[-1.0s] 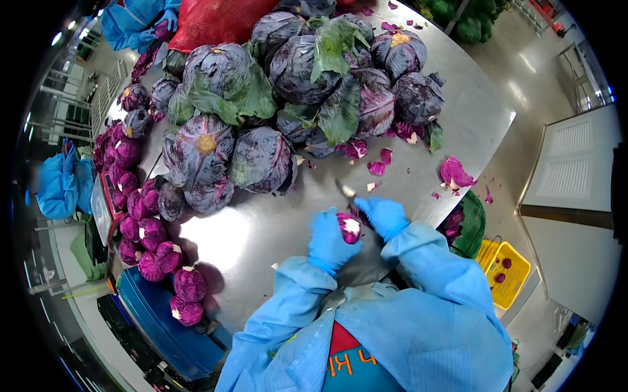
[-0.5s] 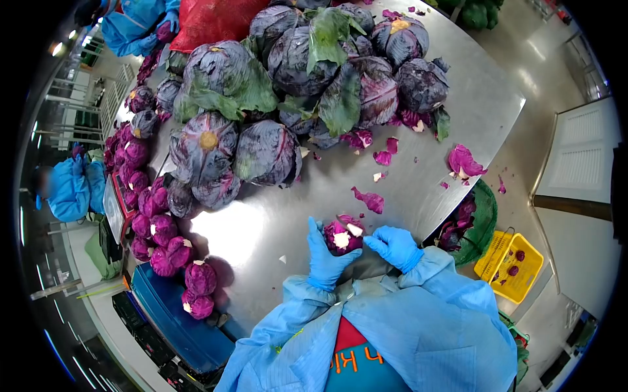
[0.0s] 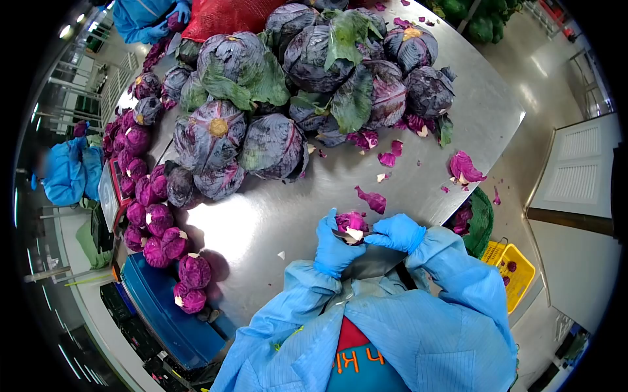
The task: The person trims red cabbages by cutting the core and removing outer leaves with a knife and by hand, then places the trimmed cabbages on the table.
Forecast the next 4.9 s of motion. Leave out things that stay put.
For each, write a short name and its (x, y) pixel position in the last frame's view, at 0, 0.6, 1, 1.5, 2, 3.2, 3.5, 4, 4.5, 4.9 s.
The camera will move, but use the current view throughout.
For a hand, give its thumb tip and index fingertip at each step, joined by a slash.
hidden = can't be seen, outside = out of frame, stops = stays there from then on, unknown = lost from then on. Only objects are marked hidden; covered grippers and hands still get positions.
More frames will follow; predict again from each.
small red cabbage: (350, 227) (350, 223) (358, 223) (353, 236) (359, 241) (340, 234) (338, 233) (333, 221) (331, 223) (327, 226)
small curved knife: (353, 235) (345, 214) (359, 208) (386, 198) (342, 212) (355, 210) (340, 223) (366, 217) (384, 199) (391, 166)
narrow purple leaf scrap: (372, 200) (372, 200) (372, 200) (379, 207) (406, 185) (406, 185) (406, 185) (406, 185) hidden hidden
torn purple cabbage leaf: hidden hidden hidden hidden hidden (364, 247) (360, 247) (407, 138) stops
white cabbage core piece: (354, 234) (356, 158) stops
left hand: (366, 244)/(332, 211) (362, 235)/(339, 215) (371, 234)/(341, 201) (363, 254)/(343, 211) (369, 254)/(347, 216) (351, 257)/(327, 205) (349, 234)/(337, 208) (342, 233)/(320, 198) (347, 236)/(312, 195) (344, 243)/(300, 195)
right hand: (366, 242)/(379, 237) (355, 224)/(367, 228) (362, 225)/(358, 200) (394, 203)/(393, 202) (353, 231)/(349, 219) (357, 236)/(349, 211) (355, 230)/(354, 220) (355, 236)/(359, 199) (367, 213)/(374, 172) (383, 178)/(391, 163)

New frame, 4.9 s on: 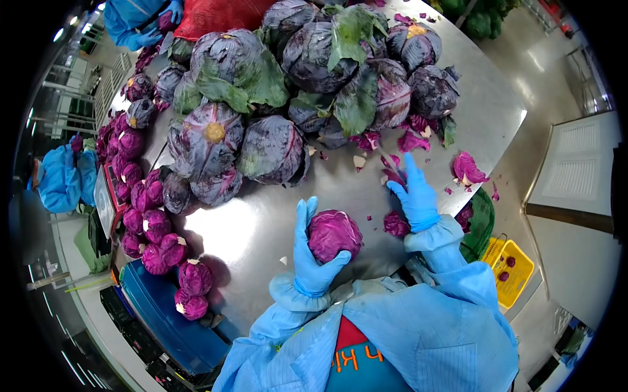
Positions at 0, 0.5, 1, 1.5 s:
small red cabbage: (334, 236) (338, 226) (333, 228) (332, 223)
small curved knife: (395, 170) (362, 206) (349, 218) (382, 208)
crumpled purple cabbage leaf: (396, 223) (408, 180) stops
left hand: (351, 253)/(304, 203) (355, 239)/(321, 202) (353, 239)/(311, 202) (351, 237)/(307, 197)
right hand: (387, 182)/(396, 166) (354, 231)/(350, 207) (358, 232)/(358, 213) (369, 216)/(369, 192)

